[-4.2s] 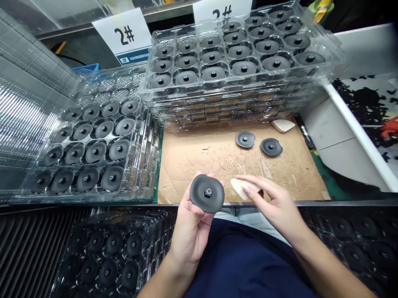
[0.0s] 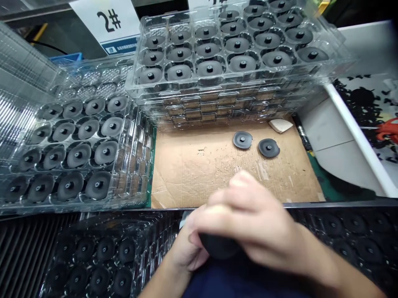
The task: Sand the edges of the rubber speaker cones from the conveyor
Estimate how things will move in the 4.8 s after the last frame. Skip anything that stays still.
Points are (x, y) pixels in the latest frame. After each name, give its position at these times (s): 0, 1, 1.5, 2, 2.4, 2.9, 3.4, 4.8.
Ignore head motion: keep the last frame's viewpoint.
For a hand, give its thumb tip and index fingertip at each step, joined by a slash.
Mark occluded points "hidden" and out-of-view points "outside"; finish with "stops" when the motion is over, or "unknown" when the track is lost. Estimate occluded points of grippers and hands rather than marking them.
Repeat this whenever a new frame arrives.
black rubber speaker cone: (219, 243) (218, 213) (193, 240) outside outside outside hidden hidden
left hand: (211, 230)/(232, 204) (226, 233)/(181, 194) (175, 243)/(183, 249) outside outside outside (168, 234)/(180, 232) (184, 178)/(192, 177)
right hand: (217, 225)/(193, 230) (239, 215)/(227, 201) (224, 251)/(219, 245) (220, 218)/(217, 212) (218, 218)/(216, 211) (214, 224)/(217, 217) (205, 216)/(209, 213) unknown

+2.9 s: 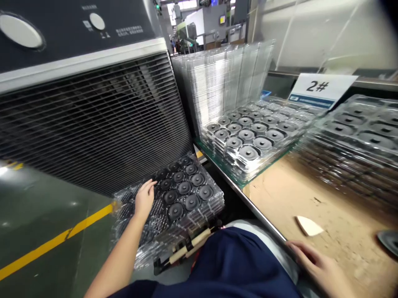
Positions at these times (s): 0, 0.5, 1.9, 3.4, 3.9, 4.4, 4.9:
black rubber speaker cone: hidden hidden hidden (397, 286) (379, 273) (375, 270) (373, 271)
left hand: (157, 186)/(156, 181) (261, 204)/(270, 213) (292, 193)/(297, 200) (251, 203)/(259, 193) (247, 207)/(256, 192) (250, 208)/(259, 190) (250, 208)/(258, 190)
right hand: (289, 246)/(285, 248) (280, 233)/(281, 238) unknown

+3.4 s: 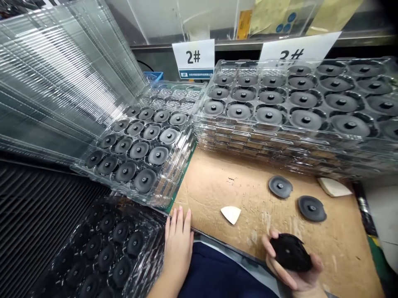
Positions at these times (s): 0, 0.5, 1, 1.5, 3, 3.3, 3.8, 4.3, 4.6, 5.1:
white triangular sanding pad: (231, 214) (231, 214) (231, 214) (231, 214) (231, 214) (231, 214) (231, 214) (225, 208) (205, 244) (250, 233)
black rubber speaker cone: (290, 252) (280, 244) (278, 244) (277, 244) (253, 240) (242, 236) (197, 210) (199, 212) (206, 224) (240, 246)
left hand: (187, 228)/(190, 211) (183, 238)/(184, 216) (188, 236)/(184, 215) (188, 235)/(184, 214) (220, 260)/(226, 247) (235, 269)/(255, 261) (189, 214)/(191, 194) (192, 218)/(201, 199) (205, 228)/(212, 208) (241, 254)/(240, 221)
right hand: (317, 260)/(275, 242) (302, 247)/(266, 231) (298, 247)/(264, 230) (296, 246)/(264, 230) (264, 242)/(242, 223) (246, 253)/(229, 226) (241, 215)/(241, 200) (219, 214)/(214, 204) (205, 236)/(193, 226) (261, 253)/(241, 237)

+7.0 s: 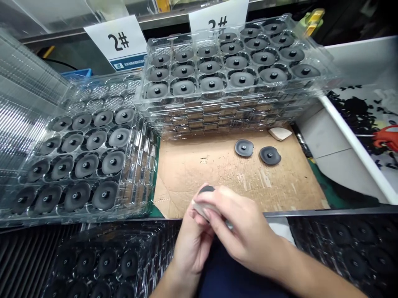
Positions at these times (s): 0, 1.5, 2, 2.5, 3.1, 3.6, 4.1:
white triangular sanding pad: (204, 211) (224, 196) (213, 198) (211, 184) (202, 223) (234, 212) (206, 189)
black rubber speaker cone: (207, 199) (216, 216) (213, 214) (210, 212) (204, 205) (215, 211) hidden
left hand: (205, 205)/(203, 184) (198, 229)/(218, 195) unknown
right hand: (213, 210)/(198, 205) (231, 193)/(223, 190) (213, 215)/(198, 214) (219, 191)/(205, 192) (209, 222)/(191, 217) (238, 212)/(223, 213) (227, 191)/(209, 194)

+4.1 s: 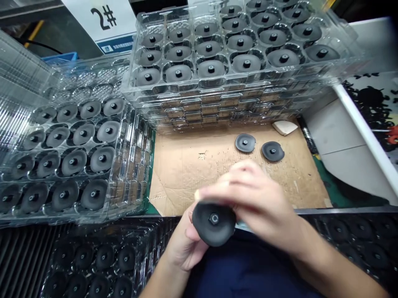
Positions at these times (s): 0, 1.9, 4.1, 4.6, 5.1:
white triangular sanding pad: (201, 195) (207, 202) hidden (207, 203) (193, 213)
right hand: (226, 197)/(205, 200) (226, 206)/(207, 207) (222, 205)/(216, 207) (214, 217)/(196, 216) (218, 215)/(195, 220)

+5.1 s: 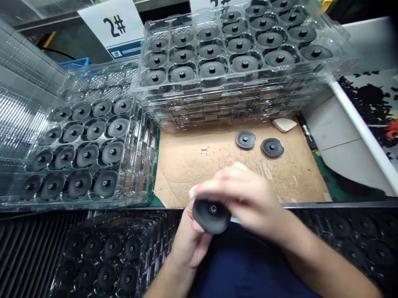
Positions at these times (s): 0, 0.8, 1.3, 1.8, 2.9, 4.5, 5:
white triangular sanding pad: (194, 193) (209, 223) (221, 195) (208, 185) (198, 193) (201, 223) (230, 199)
black rubber speaker cone: (212, 211) (204, 206) (219, 215) hidden hidden (192, 198) (214, 203)
left hand: (207, 218)/(210, 194) (205, 216)/(201, 183) (219, 221)/(215, 187) unknown
right hand: (215, 194)/(195, 200) (207, 224)/(191, 220) (240, 211)/(220, 210) (229, 194)/(207, 196) (220, 202)/(198, 205) (203, 214)/(184, 210) (239, 203)/(220, 201)

